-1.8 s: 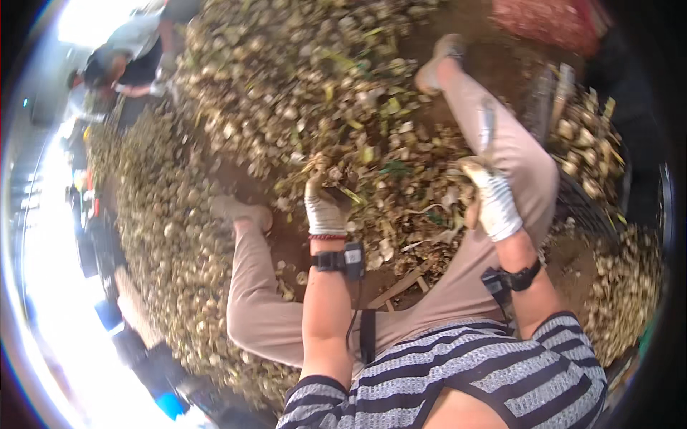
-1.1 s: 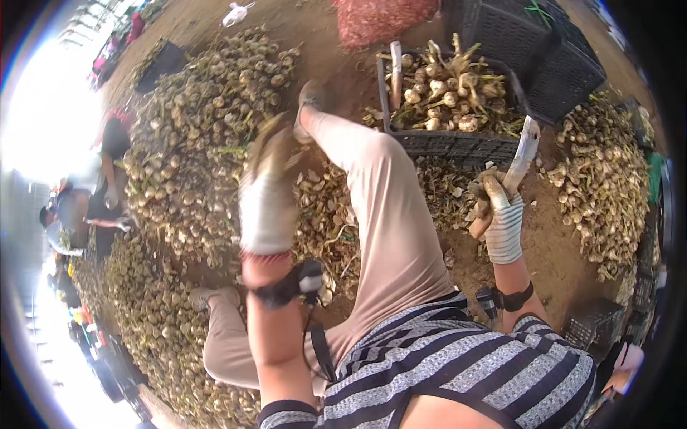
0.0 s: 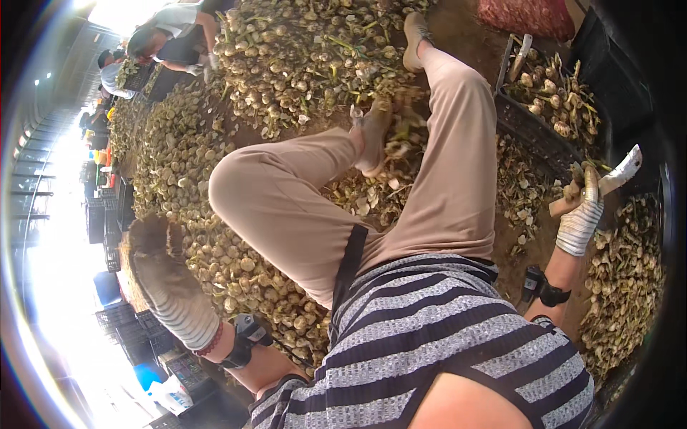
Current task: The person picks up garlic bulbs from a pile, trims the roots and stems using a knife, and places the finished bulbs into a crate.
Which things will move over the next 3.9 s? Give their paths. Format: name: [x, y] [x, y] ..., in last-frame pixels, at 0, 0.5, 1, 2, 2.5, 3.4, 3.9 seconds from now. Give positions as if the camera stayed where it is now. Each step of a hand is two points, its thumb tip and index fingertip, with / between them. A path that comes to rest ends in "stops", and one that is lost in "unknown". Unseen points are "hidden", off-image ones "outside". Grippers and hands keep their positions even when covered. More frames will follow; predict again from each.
knife with wooden handle: [601, 184] [601, 176] [607, 216] [595, 158] [553, 116] [569, 124] [573, 130]
left hand: [136, 266]/[139, 226] [133, 254]/[134, 220] [156, 204]/[157, 162] [142, 264]/[140, 235] [137, 294]/[132, 271] [144, 281]/[138, 257] [166, 172]/[198, 141]
right hand: [590, 170]/[585, 163] [588, 160]/[582, 152] [595, 200]/[591, 194] [570, 155]/[566, 147] [526, 115]/[522, 112] [540, 117]/[534, 110] [547, 130]/[540, 123]

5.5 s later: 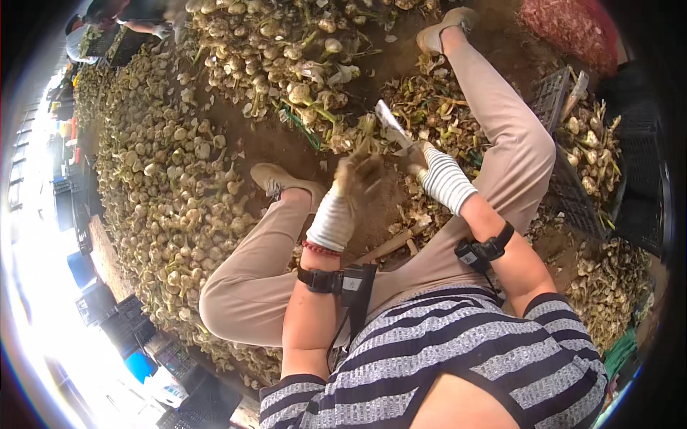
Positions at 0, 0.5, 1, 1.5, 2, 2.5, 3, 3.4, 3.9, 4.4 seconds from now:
knife with wooden handle: [399, 134] [414, 172] [420, 155] [416, 146] [423, 141] [418, 147] [430, 139] [432, 132] [433, 133] [439, 132]
garlic bulb with thick green stem: [302, 95] [302, 95] [302, 95] [303, 97] [359, 164] [353, 166] stops
yellowish garlic bulb: hidden [328, 48] [328, 48] [328, 48] [328, 48] [328, 48] [383, 95] stops
left hand: [344, 175]/[374, 156] [375, 133]/[403, 144] [385, 159]/[392, 166] [314, 102]/[291, 96] [370, 150]/[363, 129] [327, 65]/[305, 45] [349, 119]/[337, 106] [317, 85]/[315, 73] [318, 39]/[314, 25] [347, 110]/[345, 95]
right hand: [413, 169]/[420, 151] [434, 213]/[438, 187] [435, 190]/[440, 171] [417, 177]/[421, 161] [423, 173]/[431, 161] [423, 177]/[430, 168] [430, 170]/[433, 164] [433, 161]/[436, 158] [429, 161]/[432, 156] [435, 160]/[438, 155]

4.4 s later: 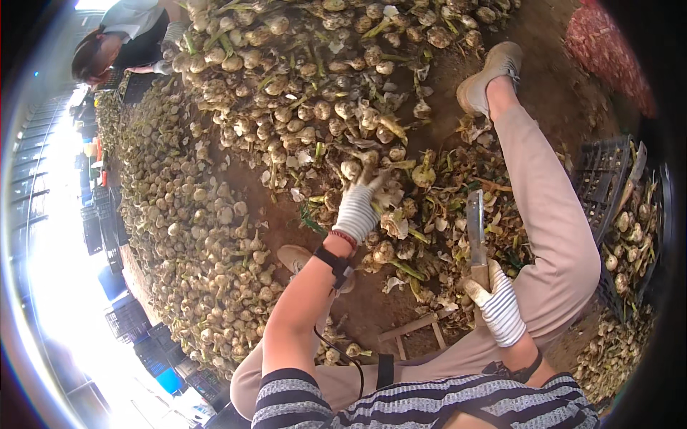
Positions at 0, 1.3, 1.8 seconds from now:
knife with wooden handle: [478, 241] [489, 229] [494, 235]
white garlic bulb with long stalk: [351, 169] [457, 296] [459, 289]
left hand: [376, 186]/[374, 164] [335, 110]/[323, 102] [334, 130]/[326, 126]

